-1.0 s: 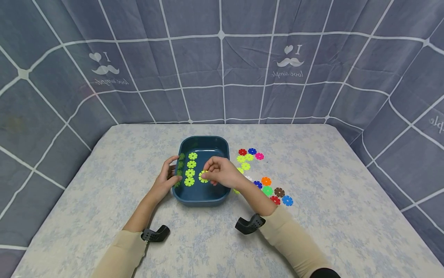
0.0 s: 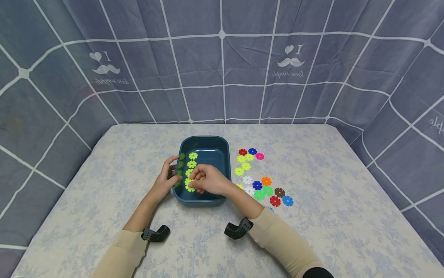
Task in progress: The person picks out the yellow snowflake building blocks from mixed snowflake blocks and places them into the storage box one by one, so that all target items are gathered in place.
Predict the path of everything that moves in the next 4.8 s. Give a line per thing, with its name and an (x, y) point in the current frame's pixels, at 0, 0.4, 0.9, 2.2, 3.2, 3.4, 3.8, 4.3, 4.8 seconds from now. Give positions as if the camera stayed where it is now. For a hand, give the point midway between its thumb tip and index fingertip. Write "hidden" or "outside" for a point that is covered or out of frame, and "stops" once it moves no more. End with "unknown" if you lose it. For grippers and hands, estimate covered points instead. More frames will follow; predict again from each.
yellow snowflake block: (190, 186) (188, 189) (188, 191) (186, 196) stops
right hand: (187, 183) (185, 187) (184, 189) (185, 196) (186, 195) (186, 194) (185, 190) (190, 181) (202, 170)

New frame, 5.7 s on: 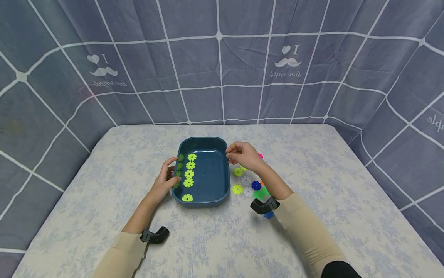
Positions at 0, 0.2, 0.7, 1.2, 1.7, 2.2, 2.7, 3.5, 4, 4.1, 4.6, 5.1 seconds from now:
yellow snowflake block: (248, 158) (248, 158) (248, 158) (248, 158) (248, 158) (247, 157) (248, 157) (251, 156) (251, 154) (250, 153) (243, 149) (237, 148)
right hand: (225, 155) (228, 153) (238, 152) (246, 154) (250, 156) (248, 158) (248, 159) (251, 156) (251, 153) (250, 152) (243, 148) (237, 146)

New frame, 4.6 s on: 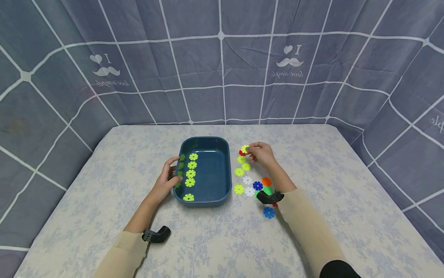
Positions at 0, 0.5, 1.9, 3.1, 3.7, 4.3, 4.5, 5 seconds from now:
yellow snowflake block: (245, 149) (239, 147) (220, 145) (207, 145) (201, 147) (202, 148) (205, 151) (207, 155)
right hand: (245, 148) (239, 146) (220, 144) (206, 143) (201, 145) (202, 147) (204, 150) (210, 153)

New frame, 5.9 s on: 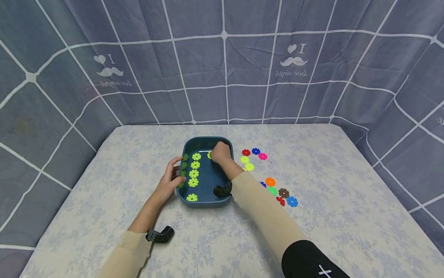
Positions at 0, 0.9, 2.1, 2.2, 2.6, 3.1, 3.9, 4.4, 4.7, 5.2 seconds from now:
right hand: (212, 154) (211, 152) (210, 144) (213, 144) (225, 140) (236, 142) (248, 149) (248, 155) (244, 159) (244, 161)

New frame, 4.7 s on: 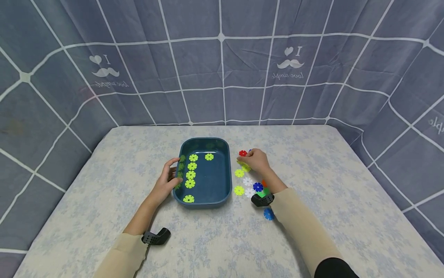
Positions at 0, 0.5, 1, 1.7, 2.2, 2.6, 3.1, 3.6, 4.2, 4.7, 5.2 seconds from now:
yellow snowflake block: (241, 161) (242, 160) (243, 158) (242, 153) (239, 150) (233, 150) (226, 150) (220, 152) (212, 153) (206, 154) (202, 156)
right hand: (241, 160) (241, 162) (242, 158) (242, 151) (238, 149) (233, 149) (226, 149) (220, 150) (211, 151) (205, 152) (200, 154)

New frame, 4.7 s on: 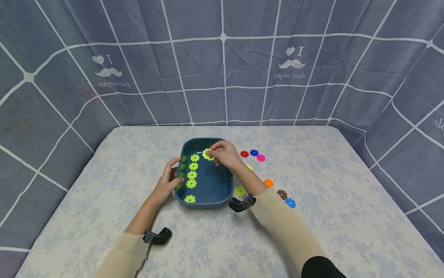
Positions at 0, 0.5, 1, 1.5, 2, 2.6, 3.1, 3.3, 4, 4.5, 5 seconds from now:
yellow snowflake block: (207, 154) (203, 156) (205, 161) (207, 165) stops
right hand: (206, 152) (202, 154) (202, 159) (207, 162) (209, 159) (208, 161) (206, 160) (205, 160) (218, 156) (229, 153) (241, 152)

